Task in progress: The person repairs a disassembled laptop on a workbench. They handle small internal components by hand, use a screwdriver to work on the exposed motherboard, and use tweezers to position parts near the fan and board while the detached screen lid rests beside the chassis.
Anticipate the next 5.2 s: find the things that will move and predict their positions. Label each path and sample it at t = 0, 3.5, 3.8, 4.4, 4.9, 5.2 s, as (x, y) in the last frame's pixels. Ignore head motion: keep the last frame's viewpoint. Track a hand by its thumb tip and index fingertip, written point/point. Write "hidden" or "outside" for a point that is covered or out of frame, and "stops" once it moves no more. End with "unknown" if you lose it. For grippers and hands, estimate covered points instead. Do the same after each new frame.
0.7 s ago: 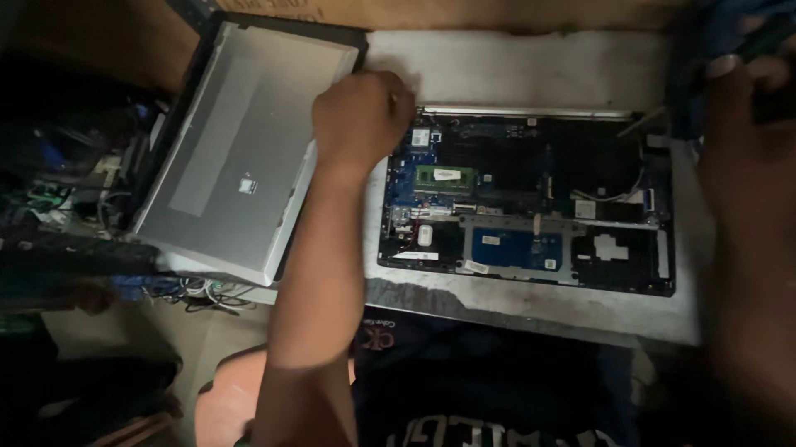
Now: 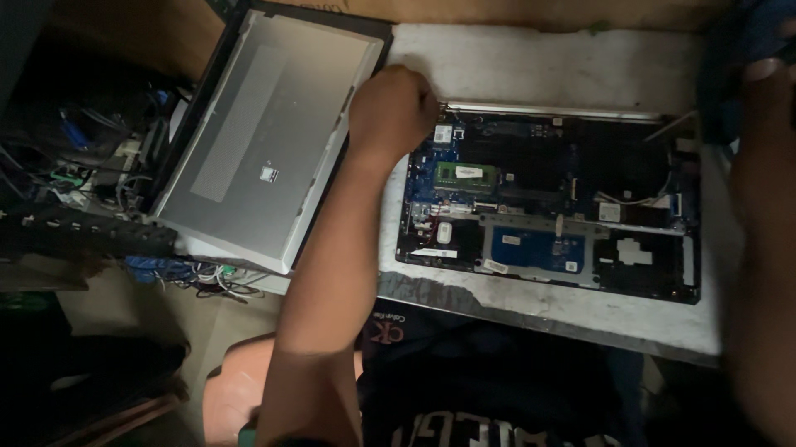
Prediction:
dark-handled precision screwdriver: (734, 92) (708, 87) (676, 97) (661, 92) (655, 103) (658, 105)
left hand: (429, 97)/(422, 101) (466, 67)/(472, 60) (489, 79)/(491, 70) (473, 47)/(479, 37) (415, 12)/outside (423, 20)/(423, 12)
right hand: (760, 78)/(752, 79) (708, 87)/(710, 99) (691, 80)/(694, 93) (660, 92)/(679, 77) (658, 102)/(673, 88) (661, 100)/(669, 97)

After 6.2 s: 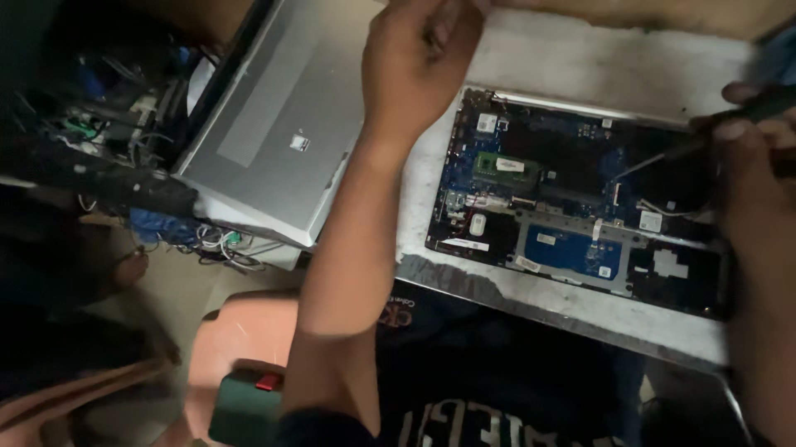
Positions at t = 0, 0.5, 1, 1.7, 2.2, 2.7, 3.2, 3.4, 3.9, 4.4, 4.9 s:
dark-handled precision screwdriver: (703, 137) (529, 148) (460, 136) (437, 138) (423, 139) (429, 151) (430, 149) (418, 148) (403, 158) (415, 156) (417, 155)
left hand: (475, 9)/outside (467, 187)/(473, 172) (445, 184)/(440, 172) (436, 181)/(424, 164) (421, 171)/(426, 123) (430, 180)/(435, 168) (433, 176)/(427, 161) (434, 170)/(408, 158) (433, 172)/(427, 143) (429, 175)/(423, 164) (433, 172)/(414, 165)
right hand: (726, 140)/(733, 128) (531, 154)/(594, 102) (459, 147)/(488, 91) (427, 157)/(461, 102) (411, 142)/(439, 102) (427, 155)/(428, 115) (422, 151)/(438, 128) (420, 153)/(420, 117) (402, 162)/(412, 140) (409, 162)/(422, 132) (415, 162)/(434, 124)

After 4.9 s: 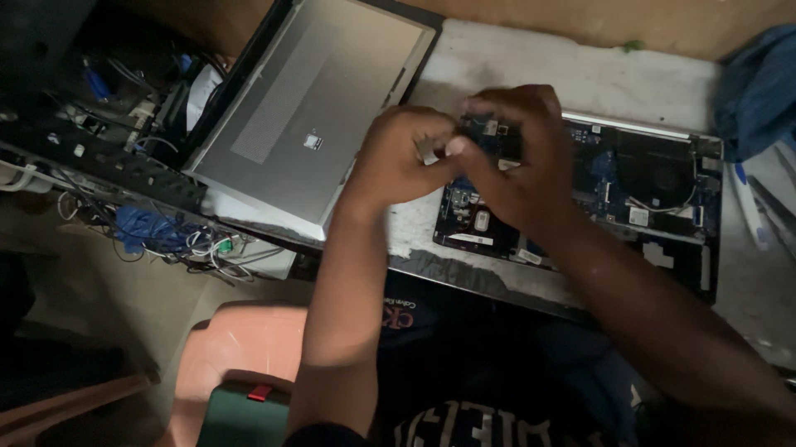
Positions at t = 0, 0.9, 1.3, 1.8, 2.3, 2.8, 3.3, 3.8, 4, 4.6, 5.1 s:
dark-handled precision screwdriver: (461, 133) (471, 136) (470, 134) (465, 136) (465, 135) (473, 129) (543, 95) (550, 101) (557, 98) (576, 93) (569, 92)
thin metal tweezers: hidden hidden hidden hidden hidden hidden (442, 187) (455, 192) (464, 189) hidden hidden
left hand: (465, 156)/(448, 150) (469, 167)/(460, 132) (473, 169)/(465, 129) (471, 164)/(458, 138) (477, 158)/(454, 139) (481, 160)/(445, 147) (457, 187)/(452, 177) (468, 189)/(464, 187) (468, 188)/(459, 185) (468, 188)/(456, 176) (471, 173)/(461, 160)
right hand: (457, 141)/(480, 104) (475, 147)/(482, 112) (474, 144)/(479, 108) (480, 137)/(474, 107) (472, 138)/(473, 106) (486, 128)/(491, 88) (561, 81)/(592, 32) (565, 90)/(589, 55) (567, 93)/(589, 50) (598, 86)/(627, 30) (579, 91)/(598, 65)

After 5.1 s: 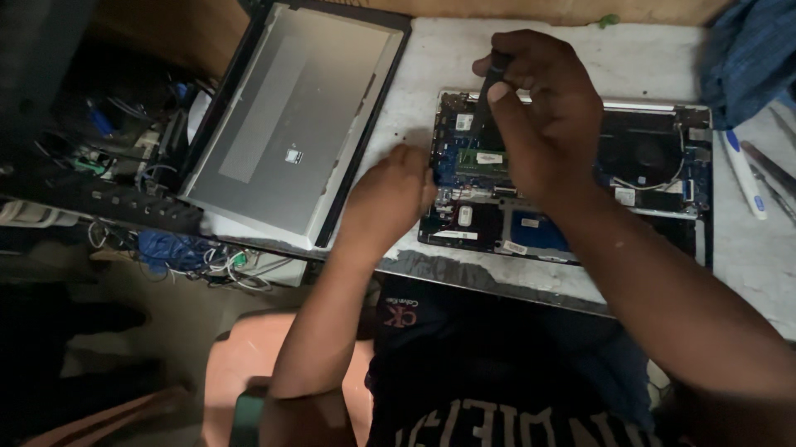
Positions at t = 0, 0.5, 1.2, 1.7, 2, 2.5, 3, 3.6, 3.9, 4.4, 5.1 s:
dark-handled precision screwdriver: (488, 94) (483, 95) (489, 96) (491, 94) (502, 93) (655, 50) (699, 51) (690, 54) (690, 55) (560, 58) (458, 64)
left hand: (428, 175)/(418, 163) (424, 194)/(426, 172) (430, 179)/(420, 171) (396, 147)/(397, 135) (384, 134)/(382, 131) (430, 100)/(420, 93) (456, 114)/(465, 70) (456, 132)/(463, 70) (447, 105)/(459, 63) (471, 89)/(483, 73) (453, 105)/(453, 85)
right hand: (497, 91)/(508, 66) (493, 90)/(503, 52) (493, 92)/(500, 55) (500, 88)/(506, 54) (514, 79)/(525, 53) (727, 32)/(706, 40) (774, 19)/(746, 23) (759, 21)/(747, 28) (759, 24)/(753, 37) (567, 79)/(614, 19) (458, 78)/(469, 34)

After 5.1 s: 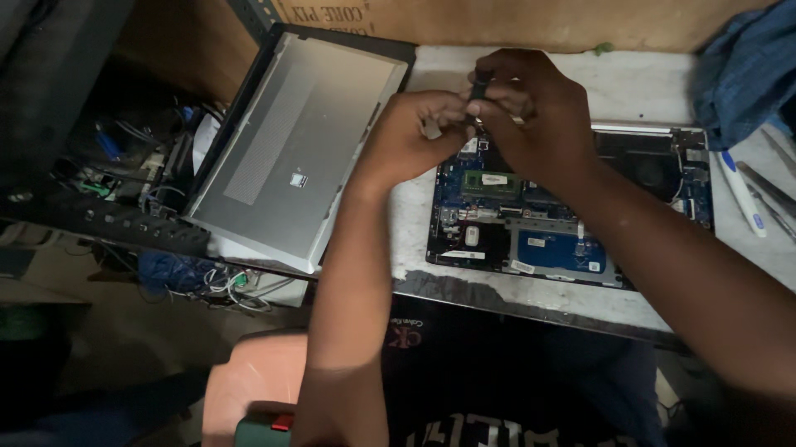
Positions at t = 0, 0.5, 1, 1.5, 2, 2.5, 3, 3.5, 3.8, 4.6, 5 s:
dark-handled precision screwdriver: (478, 96) (474, 99) (475, 99) (461, 103) (459, 99) (457, 103) (460, 101) (456, 106) (613, 73) (718, 82) (713, 85)
left hand: (470, 134)/(471, 115) (470, 136)/(467, 116) (470, 134)/(469, 115) (464, 134)/(447, 123) (458, 130)/(441, 119) (465, 130)/(457, 128) (467, 137)/(451, 129) (471, 131)/(445, 124) (460, 92)/(447, 100) (499, 130)/(510, 116) (487, 133)/(499, 123)
right hand: (477, 109)/(489, 67) (477, 107)/(487, 66) (478, 105)/(490, 62) (458, 117)/(465, 76) (454, 103)/(467, 77) (462, 107)/(455, 88) (459, 100)/(468, 76) (474, 95)/(481, 78) (651, 70)/(649, 61) (779, 48)/outside (764, 54)/(774, 65)

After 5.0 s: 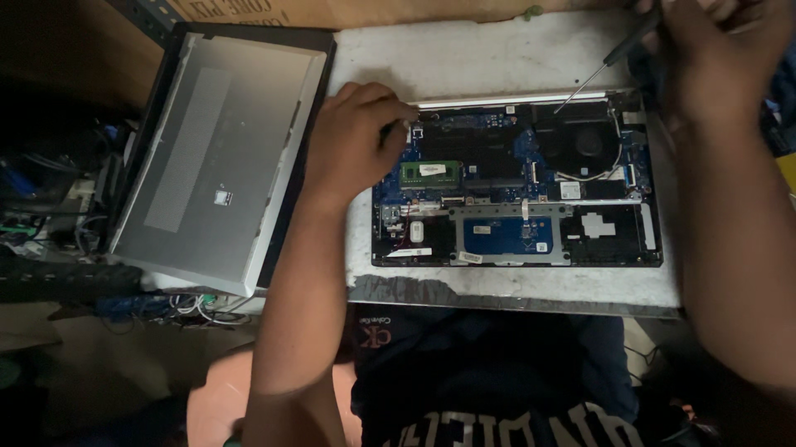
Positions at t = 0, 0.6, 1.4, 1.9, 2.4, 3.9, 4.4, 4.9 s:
dark-handled precision screwdriver: (626, 46) (615, 52) (616, 55) (608, 59) (552, 91) (544, 97) (425, 144) (356, 145)
thin metal tweezers: hidden hidden hidden hidden (427, 154) (435, 160) (358, 199) hidden
left hand: (397, 128)/(407, 115) (354, 123)/(357, 113) (314, 146)/(318, 149) (364, 132)/(362, 124) (460, 158)/(454, 140) (462, 164)/(462, 144) (381, 200)/(377, 182) (340, 215)/(344, 193)
right hand: (673, 5)/(683, 17) (665, 9)/(667, 16) (670, 17)/(662, 16) (663, 46)/(677, 26) (592, 57)/(642, 29) (572, 70)/(630, 45) (440, 147)/(470, 116) (366, 167)/(377, 116)

